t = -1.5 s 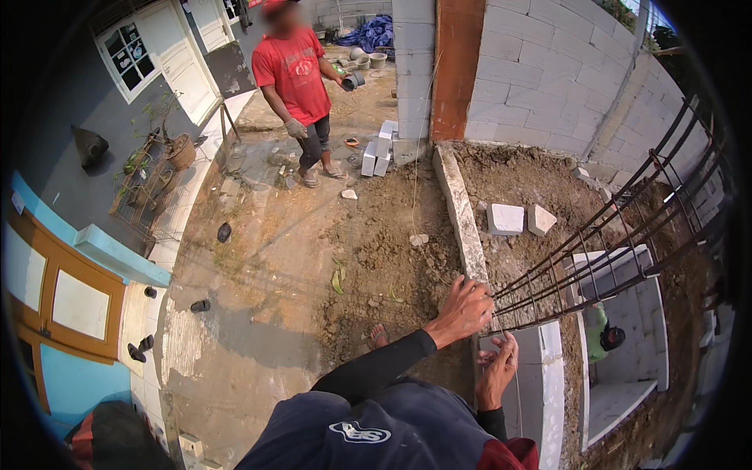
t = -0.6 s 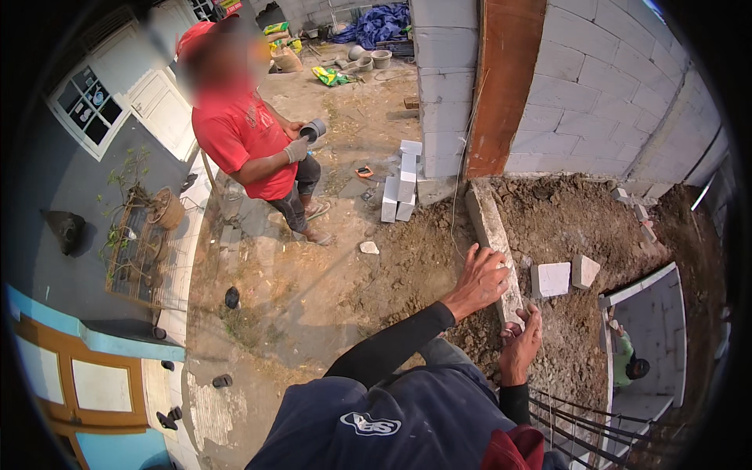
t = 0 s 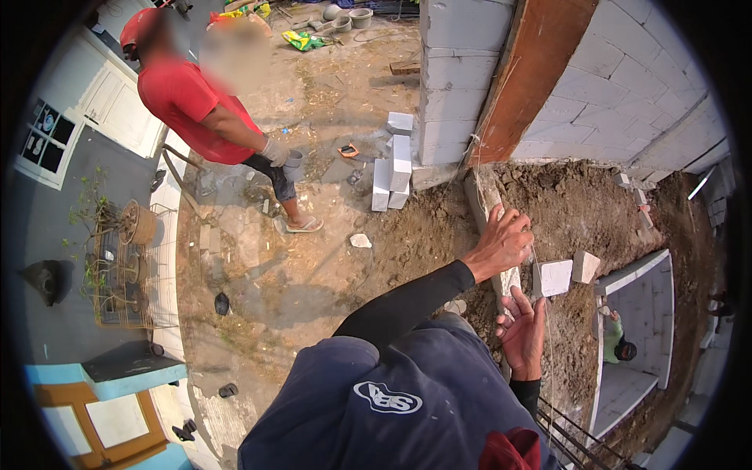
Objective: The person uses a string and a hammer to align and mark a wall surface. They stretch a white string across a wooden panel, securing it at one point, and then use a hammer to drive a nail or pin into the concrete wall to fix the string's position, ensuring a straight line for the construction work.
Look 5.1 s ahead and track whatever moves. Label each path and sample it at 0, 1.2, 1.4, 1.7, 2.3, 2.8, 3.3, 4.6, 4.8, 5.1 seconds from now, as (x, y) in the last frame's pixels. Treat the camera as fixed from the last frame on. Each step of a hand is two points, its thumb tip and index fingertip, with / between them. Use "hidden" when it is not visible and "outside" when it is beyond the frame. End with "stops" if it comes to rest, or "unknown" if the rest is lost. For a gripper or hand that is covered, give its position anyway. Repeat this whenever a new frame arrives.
white string: (531, 273) (555, 97) (570, 79) (536, 99) (499, 108) (496, 78) (515, 89) (501, 152) (512, 143) (509, 141)
left hand: (527, 249)/(525, 242) (492, 121)/(486, 113) (510, 111)/(504, 108) (507, 86)/(508, 91) (495, 70)/(495, 76) (490, 78)/(491, 80) (507, 87)/(507, 90) (498, 96)/(498, 101) (498, 101)/(496, 104) (494, 108)/(490, 111)
right hand: (544, 300)/(521, 289) (584, 122)/(573, 125) (609, 104)/(599, 104) (563, 93)/(555, 102) (530, 123)/(528, 127) (508, 72)/(502, 75) (529, 90)/(524, 93) (498, 121)/(488, 124) (510, 114)/(497, 113) (506, 118)/(496, 120)

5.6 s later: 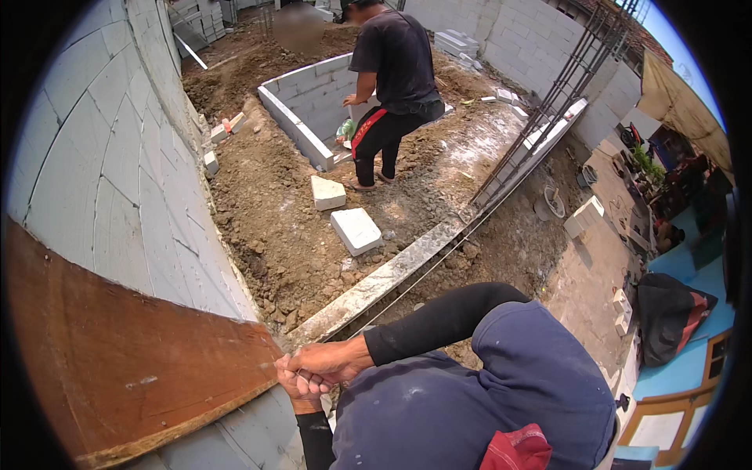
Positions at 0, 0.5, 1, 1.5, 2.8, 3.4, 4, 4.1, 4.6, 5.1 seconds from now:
white string: (358, 331) (275, 357) (251, 390) (273, 386) (222, 347) (232, 340) (218, 347) (216, 342) (222, 352) (222, 362)
left hand: (305, 355)/(319, 352) (285, 369)/(287, 362) (232, 383)/(229, 376) (241, 391)/(239, 386) (217, 355)/(223, 350) (218, 355)/(215, 351) (215, 343)/(218, 338) (218, 340)/(220, 336) (224, 351)/(226, 349) (223, 363)/(226, 362)
right hand: (292, 367)/(300, 379) (255, 329)/(265, 342) (223, 390)/(215, 387) (250, 383)/(235, 384) (225, 332)/(226, 337) (238, 327)/(242, 328) (217, 341)/(213, 344) (213, 346)/(210, 349) (208, 361)/(216, 359) (208, 362)/(211, 359)

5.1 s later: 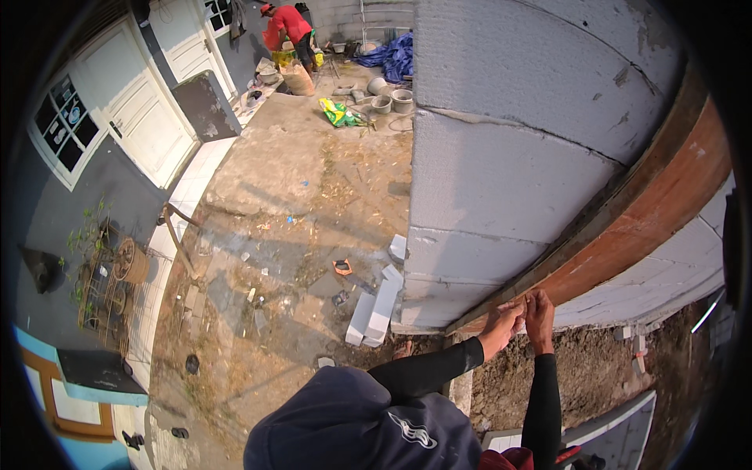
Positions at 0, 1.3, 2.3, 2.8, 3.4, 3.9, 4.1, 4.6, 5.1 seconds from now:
white string: (524, 305) (499, 322) (504, 315) (506, 315) (507, 319) (510, 316) (504, 323) (512, 303) (512, 304)
left hand: (522, 305)/(521, 307) (503, 293)/(505, 295) (517, 290)/(520, 290) (515, 286)/(515, 290) (504, 287)/(514, 293) (506, 290)/(512, 289) (506, 294)/(513, 295) (507, 308)/(514, 305) (506, 304)/(511, 305)
right hand: (532, 295)/(531, 297) (516, 291)/(521, 295) (520, 295)/(527, 296) (525, 299)/(529, 299) (525, 301)/(531, 302) (527, 300)/(533, 303) (524, 294)/(521, 296) (516, 317)/(513, 313) (516, 323)/(519, 321)

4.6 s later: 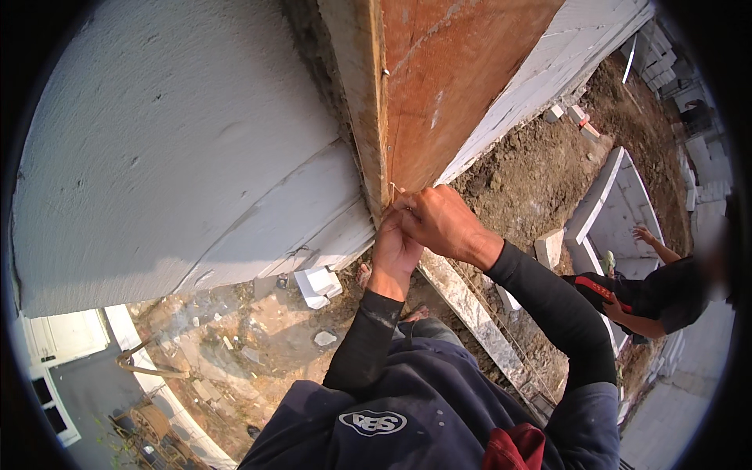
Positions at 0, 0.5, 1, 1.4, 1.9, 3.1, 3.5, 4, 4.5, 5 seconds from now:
white string: (397, 197) (398, 198) (418, 199) (400, 181) (398, 182) (397, 179) (398, 178) (388, 219) (395, 222) (404, 209)
left hand: (399, 203)/(405, 193) (395, 199)/(402, 195) (408, 203)/(413, 199) (400, 202)/(404, 199) (396, 197)/(397, 189) (389, 191)/(390, 185) (385, 192)/(390, 185) (365, 197)/(375, 190) (378, 187)/(384, 181) (384, 193)/(390, 186)
right hand: (411, 216)/(405, 210) (417, 222)/(419, 215) (421, 163)/(419, 177) (417, 169)/(420, 178) (414, 175)/(426, 177) (415, 170)/(427, 177) (419, 164)/(434, 171) (408, 156)/(414, 158) (425, 158)/(425, 156) (413, 173)/(411, 173)

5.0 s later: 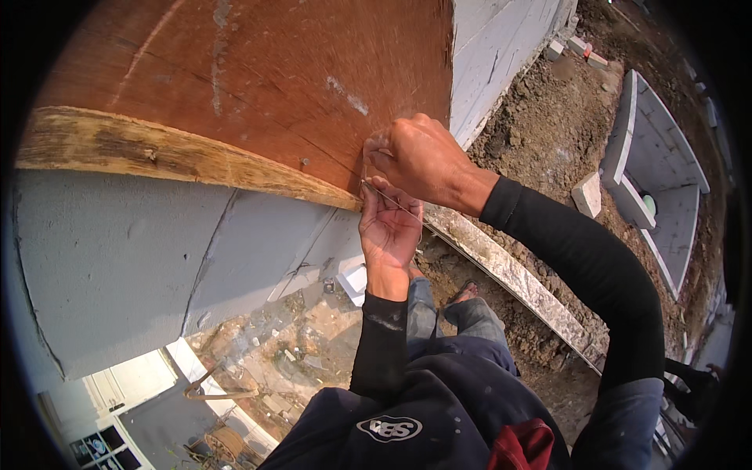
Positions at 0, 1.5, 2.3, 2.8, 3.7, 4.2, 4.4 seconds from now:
white string: (390, 200) (396, 192) (388, 196) (360, 174) (388, 198) (362, 176) (382, 194)
left hand: (368, 189)/(373, 178) (349, 166)/(354, 163) (359, 178)/(360, 175) (350, 181)/(356, 178) (358, 180)/(364, 174) (353, 183)/(356, 176) (356, 178)/(362, 167)
right hand: (382, 162)/(382, 161) (376, 143)/(379, 141) (385, 176)/(381, 172) (381, 161)/(381, 161) (398, 184)/(392, 181) (380, 163)/(378, 160) (374, 172)/(373, 170)

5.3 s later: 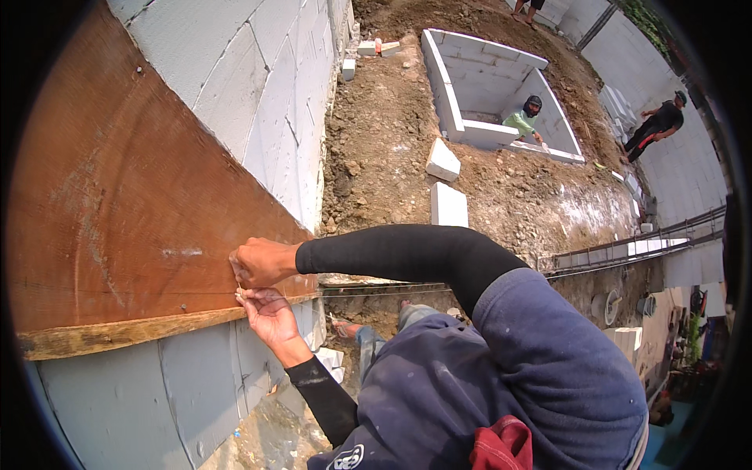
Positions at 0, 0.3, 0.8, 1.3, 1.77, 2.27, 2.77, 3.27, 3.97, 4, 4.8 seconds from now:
white string: (259, 297) (258, 296) (241, 295) (259, 295) (255, 296) (243, 295) (255, 293) (245, 294) (248, 291) (247, 289) (262, 293)
left hand: (238, 298)/(237, 291) (239, 299)/(241, 285) (245, 301)/(245, 288) (242, 295)/(238, 291) (237, 296)/(240, 282) (242, 299)/(243, 286) (237, 297)/(239, 286) (245, 293)/(246, 285) (252, 293)/(254, 276) (253, 294)/(255, 277) (261, 295)/(248, 288)
right hand: (247, 279)/(247, 275) (246, 280)/(245, 275) (259, 307)/(258, 299) (254, 278)/(255, 279) (239, 279)/(243, 275) (261, 306)/(261, 297) (248, 277)/(249, 274) (266, 304)/(267, 293) (257, 296)/(263, 282) (262, 299)/(263, 285) (279, 295)/(283, 285)

